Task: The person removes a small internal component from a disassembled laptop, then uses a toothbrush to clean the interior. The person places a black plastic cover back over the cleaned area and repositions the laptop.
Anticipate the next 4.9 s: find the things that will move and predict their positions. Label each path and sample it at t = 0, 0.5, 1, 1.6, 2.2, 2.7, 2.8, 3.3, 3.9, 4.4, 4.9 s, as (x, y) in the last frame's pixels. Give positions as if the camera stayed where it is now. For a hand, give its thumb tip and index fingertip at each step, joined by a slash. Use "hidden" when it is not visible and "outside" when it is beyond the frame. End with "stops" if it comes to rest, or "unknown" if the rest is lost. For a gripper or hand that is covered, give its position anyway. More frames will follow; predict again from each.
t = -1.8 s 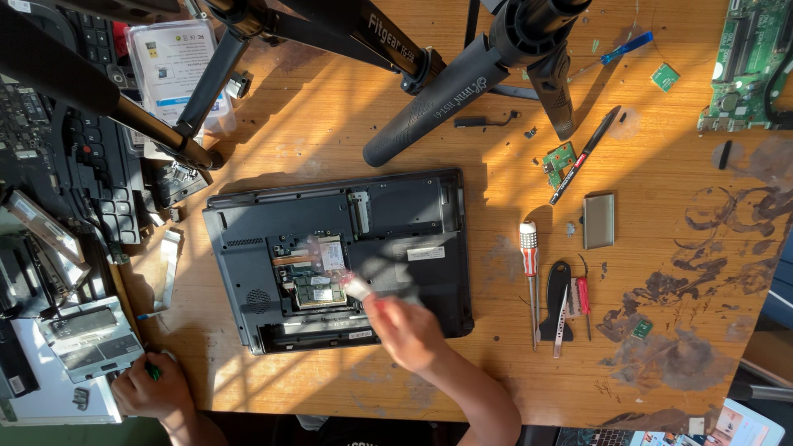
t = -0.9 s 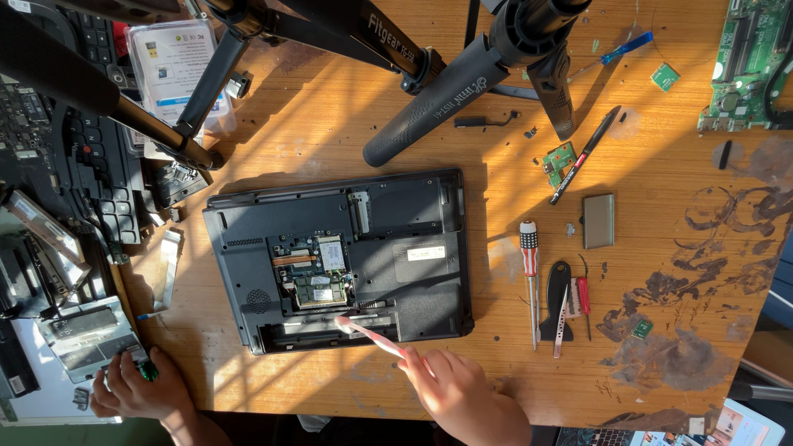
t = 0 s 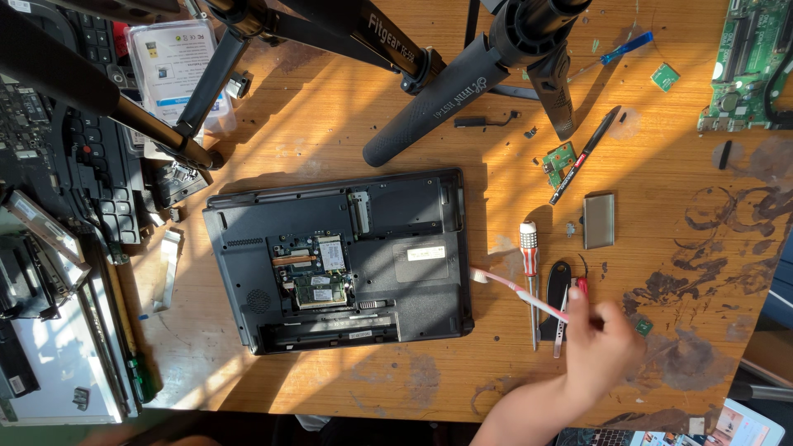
pink and white toothbrush: (523, 295) (525, 276) (505, 305) stops
black plastic access cover: (205, 320) (264, 310) (273, 338) (287, 362) (277, 301) (300, 284) (302, 281) (304, 275) (306, 276) (311, 271) (311, 270)
left hand: (187, 377)/(176, 374) (207, 306)/(203, 290) (202, 345)/(198, 334) (237, 351)/(247, 331) (275, 319)/(275, 299) (281, 301)/(272, 290) (282, 300)/(272, 287) (284, 297)/(266, 272) (284, 302)/(270, 277) (291, 306)/(290, 290) (298, 310)/(292, 292)
right hand: (576, 291)/(585, 320) (575, 259)/(591, 280) (319, 367)/(326, 316) (318, 381)/(314, 360) (317, 310)/(324, 295) (342, 284)/(348, 277) (343, 282)/(348, 276) (341, 284)/(350, 280) (339, 286)/(353, 286) (334, 295)/(361, 290) (334, 293)/(346, 270)

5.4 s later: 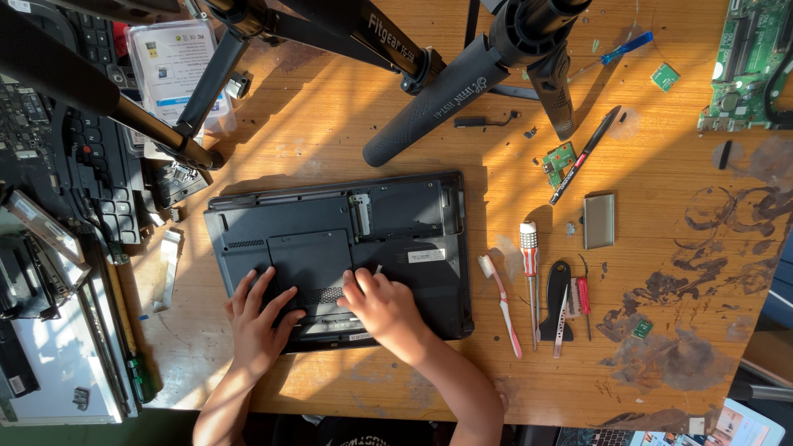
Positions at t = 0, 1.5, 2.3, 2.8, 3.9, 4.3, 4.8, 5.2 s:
left hand: (302, 312)/(293, 290) (299, 309)/(279, 275) (294, 313)/(293, 300) (297, 328)/(292, 303) (298, 330)/(288, 304) (281, 256)/(294, 224) (280, 247)/(290, 218) (282, 241)/(289, 216)
right hand: (337, 304)/(347, 272) (331, 312)/(339, 275) (336, 304)/(342, 300) (333, 310)/(322, 298) (319, 317)/(323, 307) (312, 308)/(319, 308) (283, 237)/(289, 218) (283, 239)/(290, 217)

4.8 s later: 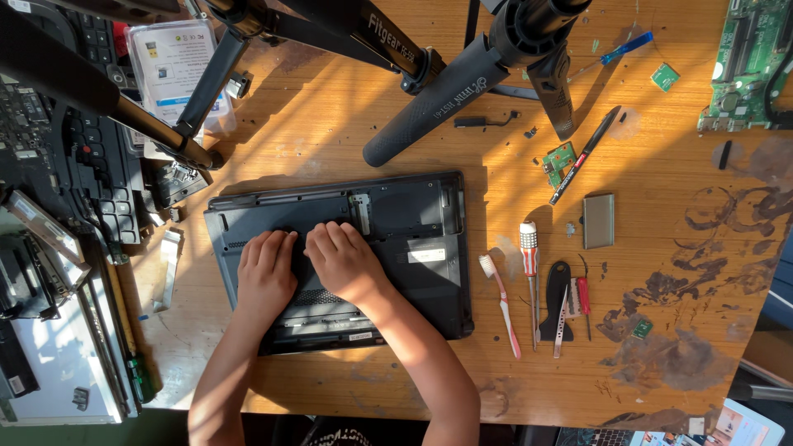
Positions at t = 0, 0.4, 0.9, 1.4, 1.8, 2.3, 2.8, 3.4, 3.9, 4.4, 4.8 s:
black plastic access cover: (307, 270) (307, 270) (307, 270) (307, 270) (307, 272) (314, 279) (407, 304) (414, 337) (412, 337) (408, 338) (402, 334)
left hand: (289, 249)/(298, 220) (291, 242)/(298, 218) (292, 252)/(298, 224) (294, 249)/(298, 222) (298, 240)/(292, 223) (273, 228)/(277, 210) (297, 224)/(269, 185) (286, 255)/(262, 218) (251, 248)/(253, 220) (258, 249)/(261, 222) (259, 252)/(245, 226)
right hand: (293, 239)/(299, 220) (292, 240)/(300, 219) (297, 240)/(302, 222) (295, 246)/(303, 226) (290, 243)/(307, 229) (300, 245)/(306, 238) (464, 286)/(460, 277) (470, 333)/(470, 313) (463, 336)/(462, 319) (459, 336)/(458, 317) (455, 331)/(454, 312)

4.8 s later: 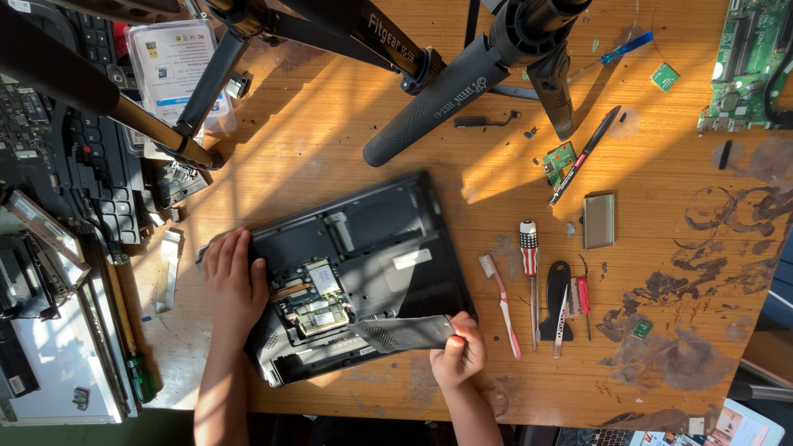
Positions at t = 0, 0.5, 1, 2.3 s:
black plastic access cover: (401, 333) (364, 311) (349, 296) (354, 326)
black laptop: (337, 279) (320, 287) (317, 317) (316, 339)
left hand: (260, 252)/(245, 225) (246, 294)/(206, 269) (260, 362)/(218, 335) (307, 413)/(282, 371)
right hand: (454, 331)/(454, 312) (404, 294)/(406, 284) (378, 268)/(378, 261) (381, 301)/(387, 279)

